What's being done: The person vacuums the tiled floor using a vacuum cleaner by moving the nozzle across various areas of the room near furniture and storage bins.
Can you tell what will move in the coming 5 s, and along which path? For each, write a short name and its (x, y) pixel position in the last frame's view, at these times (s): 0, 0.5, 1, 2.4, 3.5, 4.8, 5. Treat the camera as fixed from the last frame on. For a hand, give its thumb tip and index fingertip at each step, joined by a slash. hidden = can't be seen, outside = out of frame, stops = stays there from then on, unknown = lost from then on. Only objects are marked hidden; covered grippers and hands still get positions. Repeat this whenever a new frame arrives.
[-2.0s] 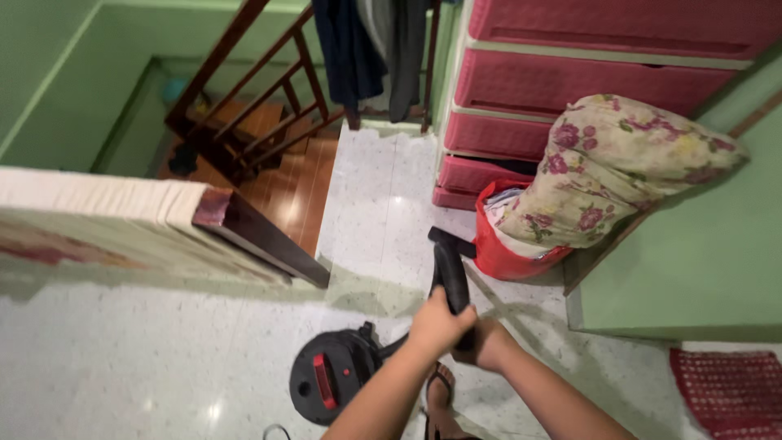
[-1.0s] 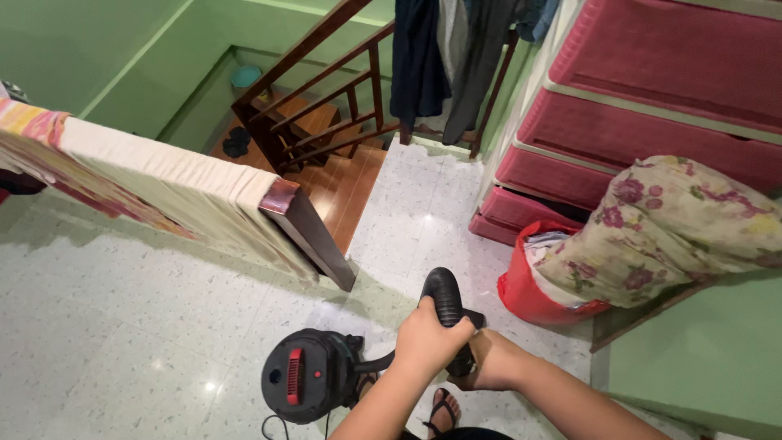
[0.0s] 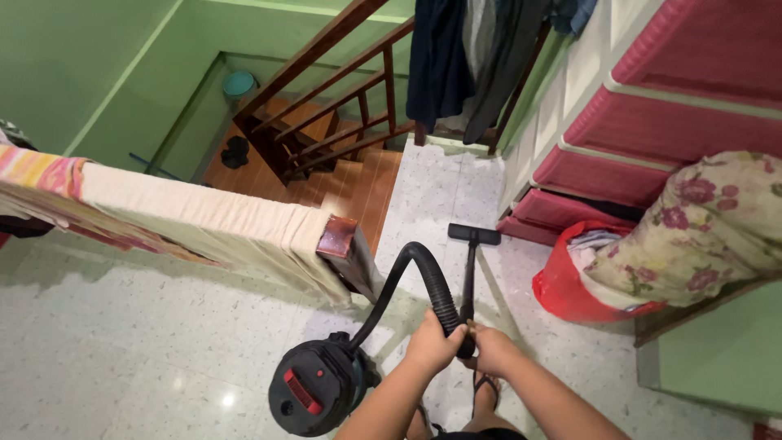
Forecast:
black vacuum cleaner with hose and wand: (445, 306) (440, 299) (441, 284) (432, 252) (482, 214) (427, 174) (423, 176)
left hand: (464, 328)/(438, 319) (466, 317)/(436, 318) (458, 297)/(438, 293) (455, 266)/(431, 260) (506, 213)/(481, 222) (440, 162)/(422, 169) (391, 181)/(368, 165)
right hand: (463, 360)/(459, 323) (454, 357)/(457, 337) (451, 332)/(454, 310) (441, 311)/(444, 297) (501, 252)/(498, 217) (454, 204)/(445, 179) (438, 199)/(431, 179)

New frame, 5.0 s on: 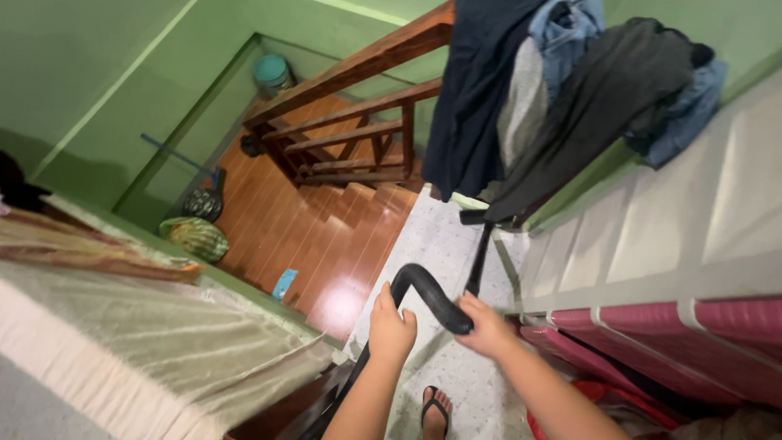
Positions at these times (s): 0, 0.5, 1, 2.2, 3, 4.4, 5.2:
black vacuum cleaner with hose and wand: (445, 308) (431, 339) (474, 325) (456, 384) (516, 313) (520, 372) (474, 352)
left hand: (406, 310)/(384, 283) (395, 318)/(383, 292) (446, 325)/(428, 318) (487, 421)/(454, 388) (543, 340)/(510, 316) (553, 406)/(516, 375) (500, 377)/(467, 355)
right hand: (457, 335)/(454, 309) (453, 382)/(445, 342) (470, 360)/(479, 334) (464, 428)/(470, 392) (518, 339)/(515, 325) (527, 415)/(523, 375) (480, 386)/(482, 351)

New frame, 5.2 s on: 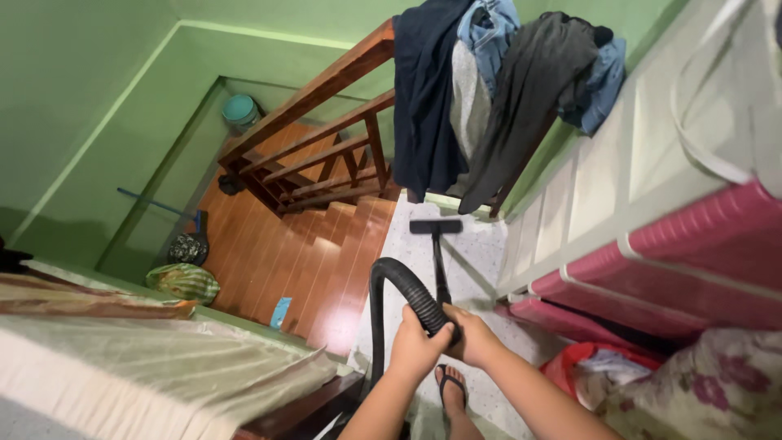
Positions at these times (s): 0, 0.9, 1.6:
black vacuum cleaner with hose and wand: (428, 310) (444, 297) (404, 296)
left hand: (449, 327)/(421, 313) (469, 316)/(439, 297) (424, 311)/(400, 297)
right hand: (437, 341)/(435, 310) (457, 331)/(447, 303) (418, 331)/(410, 298)

